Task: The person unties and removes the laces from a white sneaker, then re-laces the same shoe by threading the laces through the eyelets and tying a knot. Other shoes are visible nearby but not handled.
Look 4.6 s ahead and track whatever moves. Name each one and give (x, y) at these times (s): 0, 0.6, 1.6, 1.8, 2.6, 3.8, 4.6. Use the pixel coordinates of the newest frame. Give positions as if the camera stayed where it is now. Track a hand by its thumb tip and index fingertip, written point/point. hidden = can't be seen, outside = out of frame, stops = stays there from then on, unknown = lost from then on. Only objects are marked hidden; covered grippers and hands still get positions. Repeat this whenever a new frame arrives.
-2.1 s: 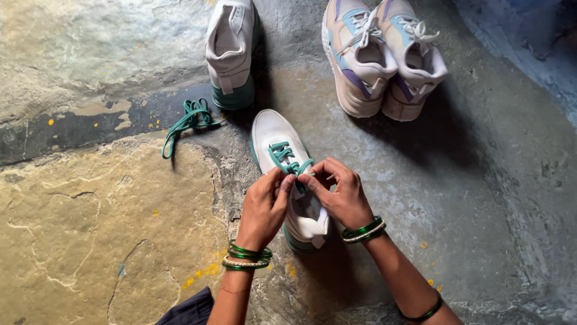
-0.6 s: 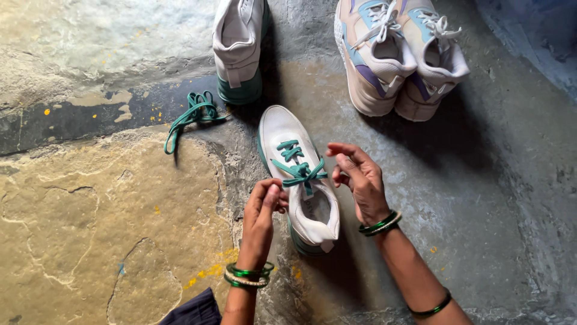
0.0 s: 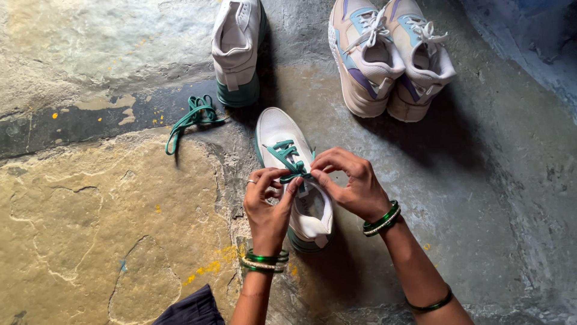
left hand: (300, 181)/(290, 173) (310, 192)/(284, 171) (302, 186)/(297, 183) (302, 189)/(296, 185) (303, 185)/(289, 180) (294, 179)/(290, 178) (277, 183)/(274, 181)
right hand: (313, 173)/(312, 168) (297, 164)/(296, 157) (304, 162)/(299, 157) (307, 167)/(300, 157) (304, 168)/(301, 160) (316, 173)/(322, 169) (322, 167)/(319, 160)

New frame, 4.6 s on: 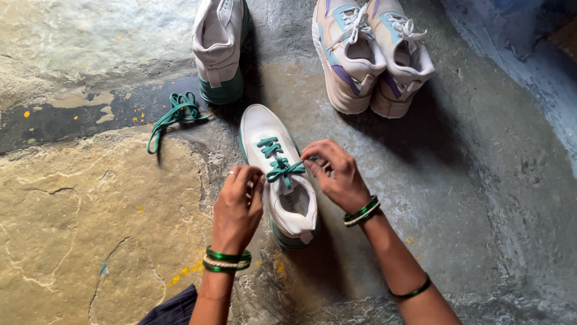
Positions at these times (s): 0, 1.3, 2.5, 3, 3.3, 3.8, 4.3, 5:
white sneaker with teal laces: (279, 175) (277, 167) (263, 167) (265, 170) (266, 171) (267, 171) (266, 172) (265, 166)
left hand: (263, 181)/(260, 179) (277, 172)/(248, 143) (261, 182)/(260, 157) (272, 184)/(260, 164) (275, 184)/(262, 172) (277, 182)/(270, 169) (278, 179)/(268, 169) (265, 175)/(243, 156)
right hand: (308, 163)/(305, 156) (283, 200)/(285, 175) (314, 174)/(286, 176) (274, 179)/(265, 159) (275, 168)/(276, 162) (283, 168)/(280, 164) (293, 177)/(283, 153) (288, 170)/(278, 141)

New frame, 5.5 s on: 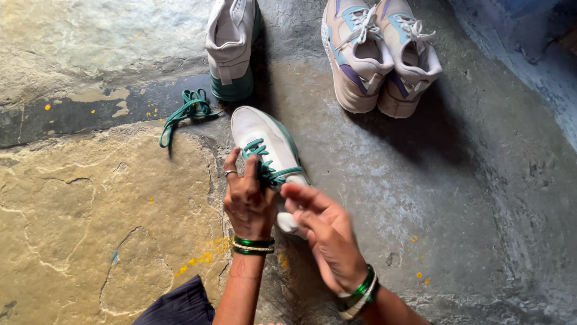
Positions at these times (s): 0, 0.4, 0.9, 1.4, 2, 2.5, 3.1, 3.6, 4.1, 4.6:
white sneaker with teal laces: (270, 169) (270, 167) (272, 176) (272, 180) (272, 180) (274, 181) (276, 182) (276, 182) (276, 183) (281, 184)
left hand: (268, 174)/(254, 155) (276, 180)/(267, 162) (279, 199)/(267, 177) (279, 202)/(258, 160) (289, 213)/(267, 162) (297, 216)/(258, 174) (291, 218)/(263, 182) (292, 221)/(263, 180) (294, 223)/(265, 179) (310, 238)/(258, 178)
right hand: (298, 212)/(291, 187) (311, 183)/(291, 178) (317, 162)/(279, 167) (311, 166)/(278, 167) (320, 169)/(282, 173) (325, 176)/(287, 180) (325, 173)/(282, 174) (328, 178)/(283, 180) (334, 182)/(284, 184) (345, 187)/(296, 190)

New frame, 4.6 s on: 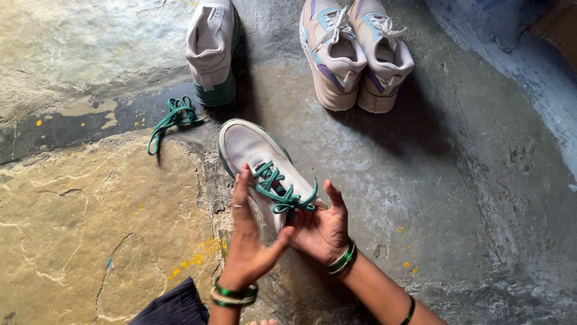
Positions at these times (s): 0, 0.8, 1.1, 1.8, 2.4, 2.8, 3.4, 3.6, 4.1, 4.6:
white sneaker with teal laces: (270, 180) (282, 177) (287, 157) (302, 169) (307, 167) (307, 166) (306, 166) (305, 168) (308, 168) (297, 107)
left hand: (295, 230)/(242, 173) (318, 207)/(258, 147) (295, 179)/(267, 140) (248, 211)/(239, 192) (249, 218)/(243, 204) (246, 220)/(242, 206) (251, 222)/(242, 200) (250, 215)/(240, 191) (244, 210)/(234, 185) (237, 198)/(225, 180)
right hand: (330, 180)/(283, 184) (360, 186)/(309, 198) (340, 162)/(297, 158) (342, 158)/(306, 151) (348, 159)/(312, 153) (340, 165)/(311, 165) (305, 226)/(316, 168) (304, 218)/(321, 191) (316, 210)/(328, 209) (301, 138)/(312, 136)

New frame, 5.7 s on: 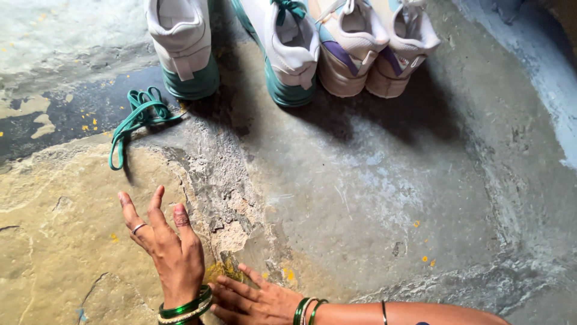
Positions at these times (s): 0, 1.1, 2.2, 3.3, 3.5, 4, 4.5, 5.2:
white sneaker with teal laces: (283, 41) (283, 41) (283, 41) (262, 28) (279, 76) (299, 143) stops
unlaced white sneaker with teal sole: (183, 42) (183, 42) (192, 112) (233, 199) (238, 195) (243, 197) stops
left hand: (179, 207)/(163, 190) (189, 196)/(169, 178) (198, 195)/(179, 173) (235, 233)/(224, 192) (271, 258)/(251, 228) (245, 234)/(245, 231) stops
right hand: (238, 316)/(215, 305) (194, 102)/(177, 40) (190, 165)/(212, 150) (286, 94)/(281, 39) (310, 137)/(294, 107) (332, 206)/(294, 171) (322, 142)/(296, 100) (314, 148)/(301, 98)

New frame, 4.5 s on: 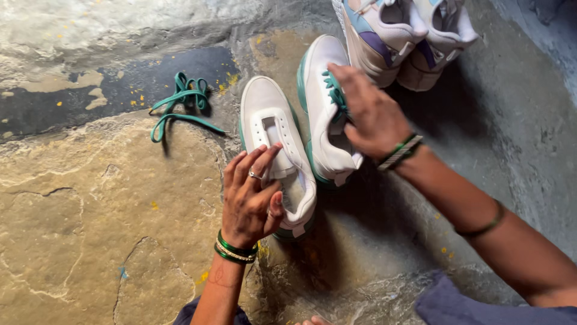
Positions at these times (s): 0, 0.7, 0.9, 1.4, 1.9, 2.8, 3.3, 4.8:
white sneaker with teal laces: (330, 110) (330, 113) (332, 112) (329, 109) (315, 14) (315, 34) stops
unlaced white sneaker with teal sole: (277, 156) (278, 157) (277, 157) (276, 156) (277, 154) (282, 158) (281, 162) (287, 167)
left hand: (281, 189)/(277, 188) (279, 191)/(277, 188) (280, 190)/(276, 188) (278, 186)/(276, 187) (279, 185)/(275, 184) (274, 180)/(276, 159) (291, 190)/(272, 151) (268, 188)/(277, 174)
right hand: (353, 112)/(337, 64) (344, 118)/(337, 68) (324, 154)/(341, 99) (334, 166)/(347, 147) (312, 69)/(329, 49) (315, 86)/(328, 42) (301, 219)/(305, 212) (309, 171)/(296, 164)

